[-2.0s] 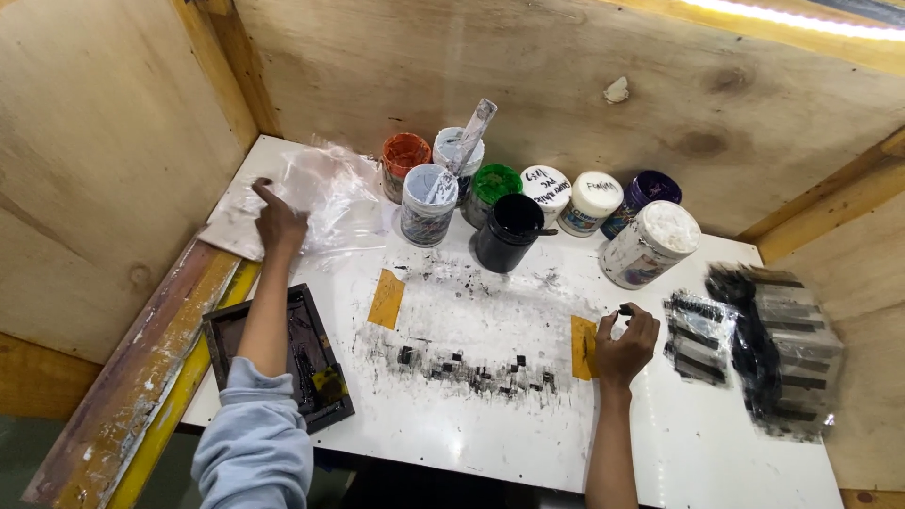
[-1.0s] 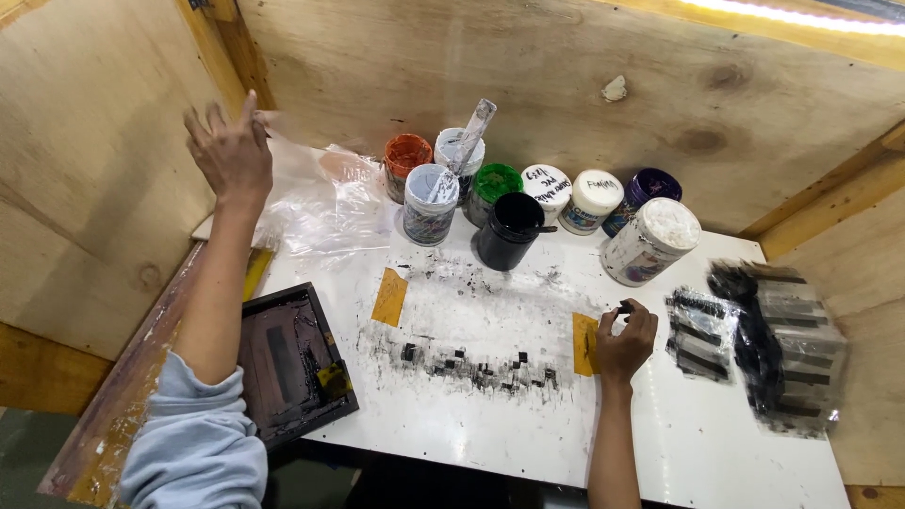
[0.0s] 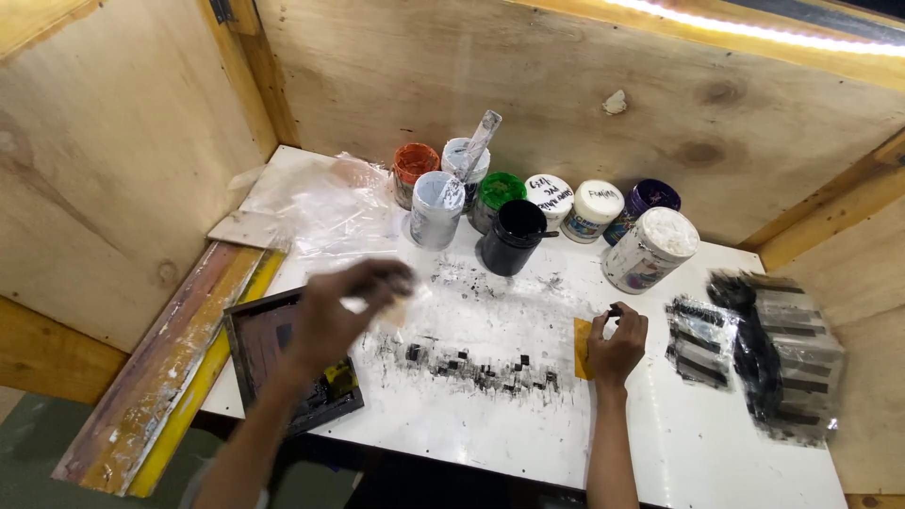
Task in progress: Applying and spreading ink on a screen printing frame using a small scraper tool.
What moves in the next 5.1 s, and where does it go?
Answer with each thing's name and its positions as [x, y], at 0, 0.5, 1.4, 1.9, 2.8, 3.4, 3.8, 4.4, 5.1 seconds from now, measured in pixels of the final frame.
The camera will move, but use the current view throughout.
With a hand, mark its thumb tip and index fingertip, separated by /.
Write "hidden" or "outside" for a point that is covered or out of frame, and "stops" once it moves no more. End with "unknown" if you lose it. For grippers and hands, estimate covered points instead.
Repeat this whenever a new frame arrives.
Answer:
black screen printing frame: [293, 363] [293, 363] [293, 363] [293, 363] [293, 363] [293, 363] [293, 363] [418, 337] [456, 329]
small yellow scraper: [339, 376] [339, 376] [339, 376] [339, 376] [339, 376] [339, 376] [339, 376] [459, 369] [493, 359]
clear plastic sheet: [438, 300] [507, 326] [502, 322] [496, 325] [490, 326] [478, 321] [475, 324] [496, 326] [517, 328]
left hand: [395, 287]/[411, 270] [470, 314]/[480, 308] [465, 309]/[464, 297] [457, 307]/[463, 303] [447, 319]/[456, 310] [365, 402]/[366, 398] [298, 446]/[264, 434] [404, 418]/[385, 402] [441, 399]/[415, 359]
right hand: [609, 316]/[615, 308] [573, 309]/[559, 303] [548, 314]/[554, 302] [545, 317]/[546, 304] [527, 327]/[532, 319] [512, 338]/[516, 316] [504, 342]/[506, 317] [525, 332]/[526, 313] [533, 327]/[534, 310]

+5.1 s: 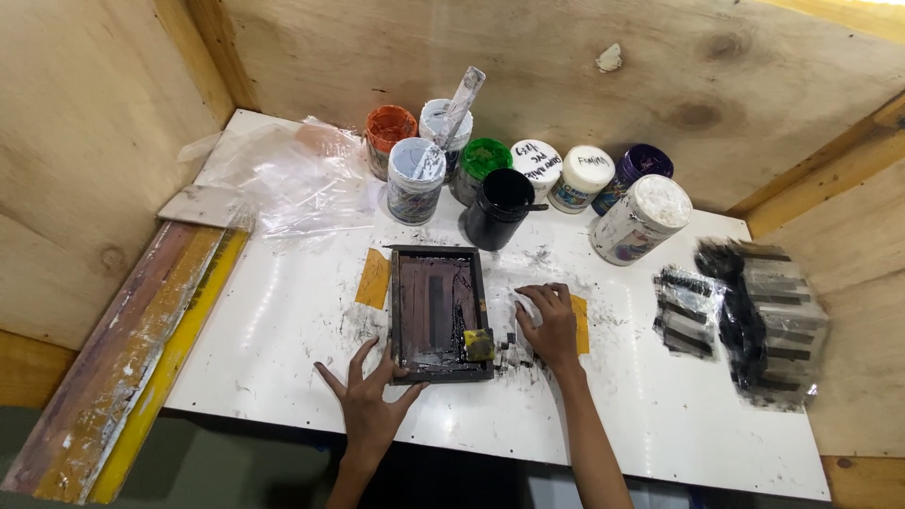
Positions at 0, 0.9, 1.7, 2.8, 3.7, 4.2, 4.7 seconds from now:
black ink stirring stick: [537, 206] [537, 206] [537, 206] [584, 199] [602, 203] [590, 200] [497, 234]
left hand: [424, 387]/[395, 346] [424, 384]/[393, 340] [428, 380]/[387, 329] stops
right hand: [519, 307]/[520, 290] [496, 319]/[499, 290] [541, 247]/[555, 224] [648, 197]/[651, 200] [664, 202]/[666, 203] [664, 204]/[667, 204] [549, 210]/[552, 201]

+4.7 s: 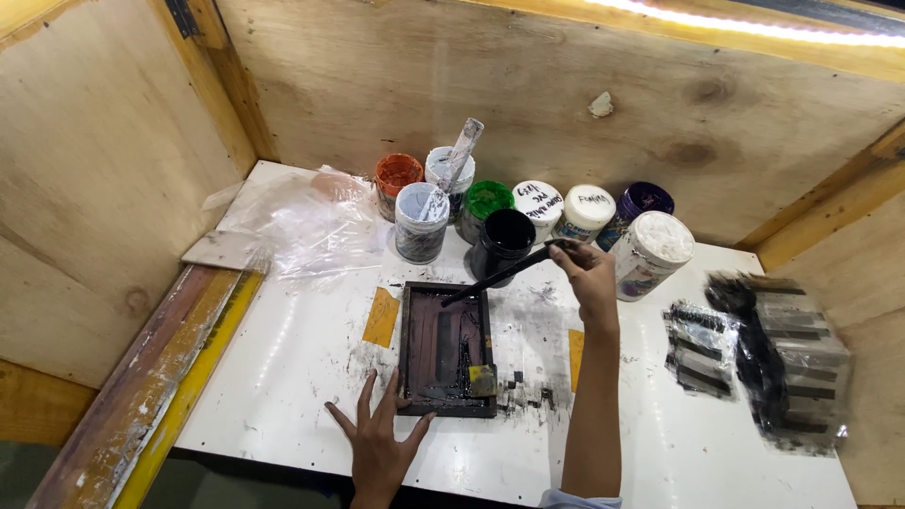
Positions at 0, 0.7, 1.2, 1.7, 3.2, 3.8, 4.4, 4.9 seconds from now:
small yellow scraper: [482, 379] [482, 379] [482, 379] [482, 379] [482, 379] [470, 376] [446, 300] [442, 310]
black ink stirring stick: [502, 273] [491, 280] [492, 282] [497, 279] [541, 240] stops
right hand: [551, 249]/[554, 240] [526, 254]/[527, 247] [531, 255]/[532, 248] [542, 251]/[542, 246] [551, 284]/[562, 259] [479, 380]/[500, 370] [462, 305]/[455, 291] [460, 318]/[448, 304]

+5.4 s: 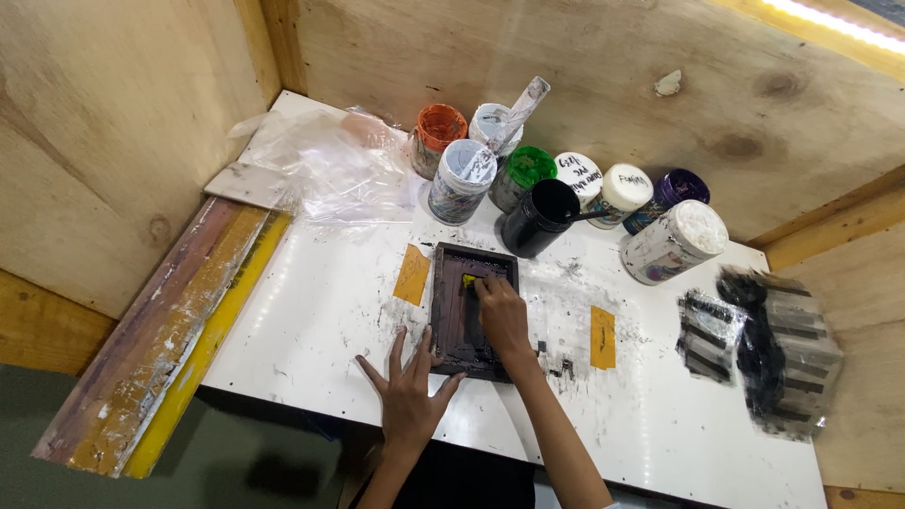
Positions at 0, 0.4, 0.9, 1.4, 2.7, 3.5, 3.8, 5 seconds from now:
black screen printing frame: [475, 311] [475, 311] [473, 311] [472, 311] [472, 312] [462, 308] [394, 290] [509, 316]
small yellow scraper: [472, 283] [471, 299] [466, 321] [465, 334] [468, 336] [532, 289] [535, 290] [571, 285]
left hand: [464, 375]/[428, 329] [463, 376]/[427, 330] [463, 376]/[426, 330] [461, 378]/[425, 331] [462, 378]/[426, 334] [443, 378]/[409, 334] [379, 375]/[356, 361] [493, 383]/[465, 336]
right hand: [493, 299]/[478, 278] [488, 318]/[476, 295] [488, 341]/[473, 318] [485, 353]/[472, 330] [484, 346]/[479, 333] [538, 298]/[543, 302] [543, 299]/[546, 298] [578, 297]/[575, 289]

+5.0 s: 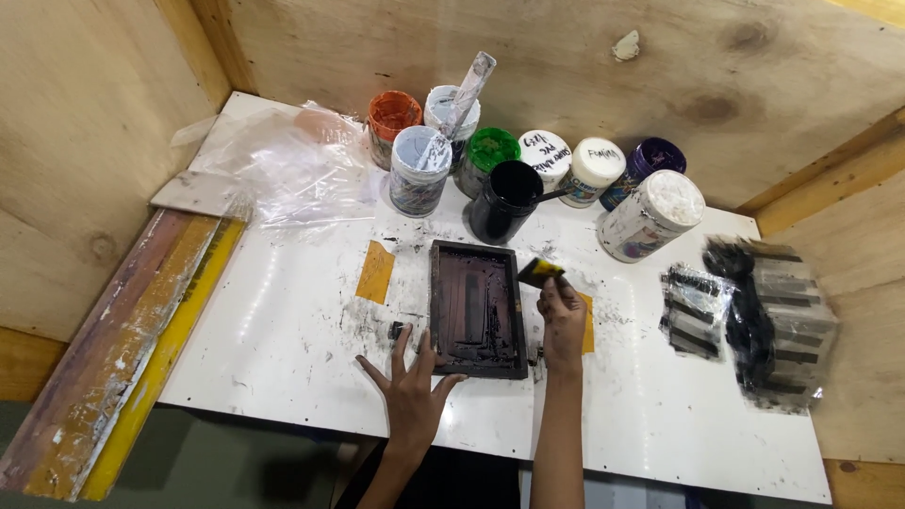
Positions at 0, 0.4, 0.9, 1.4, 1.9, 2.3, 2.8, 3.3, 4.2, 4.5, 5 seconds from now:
black screen printing frame: [477, 308] [478, 308] [477, 308] [476, 309] [474, 309] [476, 310] [466, 307] [414, 296] [475, 317] [482, 323] [502, 317]
small yellow scraper: [539, 271] [484, 281] [472, 276] [469, 304] [466, 345] [509, 306] [540, 280] [551, 283] [542, 286] stops
left hand: [465, 378]/[430, 333] [468, 378]/[431, 332] [469, 376]/[433, 333] [468, 377]/[432, 333] [466, 381]/[432, 337] [466, 381]/[426, 334] [450, 381]/[411, 335] [387, 371]/[367, 366] [458, 400]/[447, 389] [480, 403]/[469, 386] [515, 396]/[509, 379]
right hand: [548, 283]/[545, 275] [496, 287]/[496, 271] [497, 288]/[479, 270] [495, 320]/[478, 301] [493, 357]/[475, 340] [521, 319]/[524, 304] [551, 288]/[550, 289] [561, 301]/[558, 292] [549, 293]/[549, 286] [545, 293]/[547, 290] [545, 294]/[551, 296]

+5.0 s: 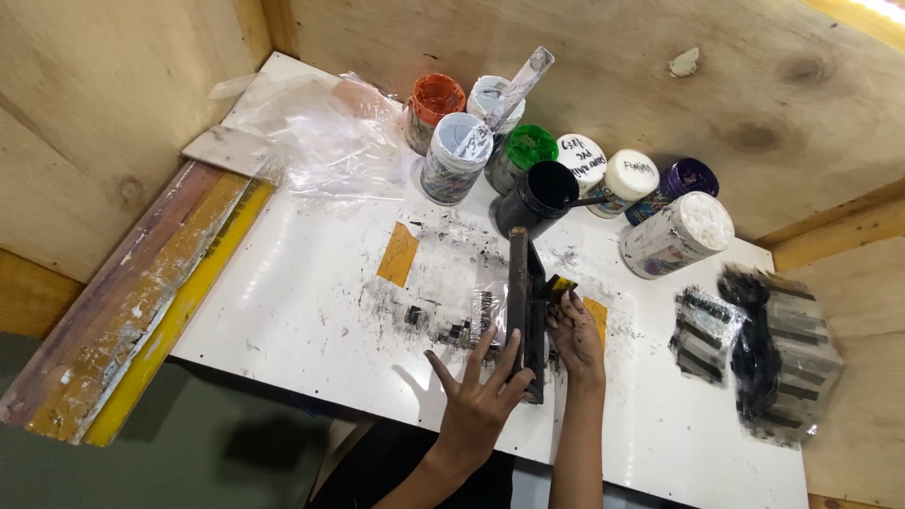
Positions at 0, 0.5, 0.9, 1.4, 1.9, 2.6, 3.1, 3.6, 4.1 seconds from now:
black screen printing frame: [526, 314] [515, 313] [511, 311] [506, 312] [508, 309] [525, 294] [535, 295] stops
small yellow scraper: [559, 288] [543, 288] [540, 289] [538, 291] [545, 289] [529, 349] [543, 350] stops
left hand: [529, 394]/[528, 376] [505, 383]/[452, 324] [504, 387]/[434, 319] [496, 381]/[445, 313] [496, 377]/[471, 344] [493, 361]/[480, 350] [494, 355]/[472, 329] [490, 325]/[462, 302] [489, 327]/[458, 303]
right hand: [562, 296]/[568, 300] [549, 296]/[547, 290] [546, 294]/[544, 293] [545, 296]/[544, 296] [548, 297]/[548, 291] [542, 371]/[544, 348] [531, 369]/[554, 349] stops

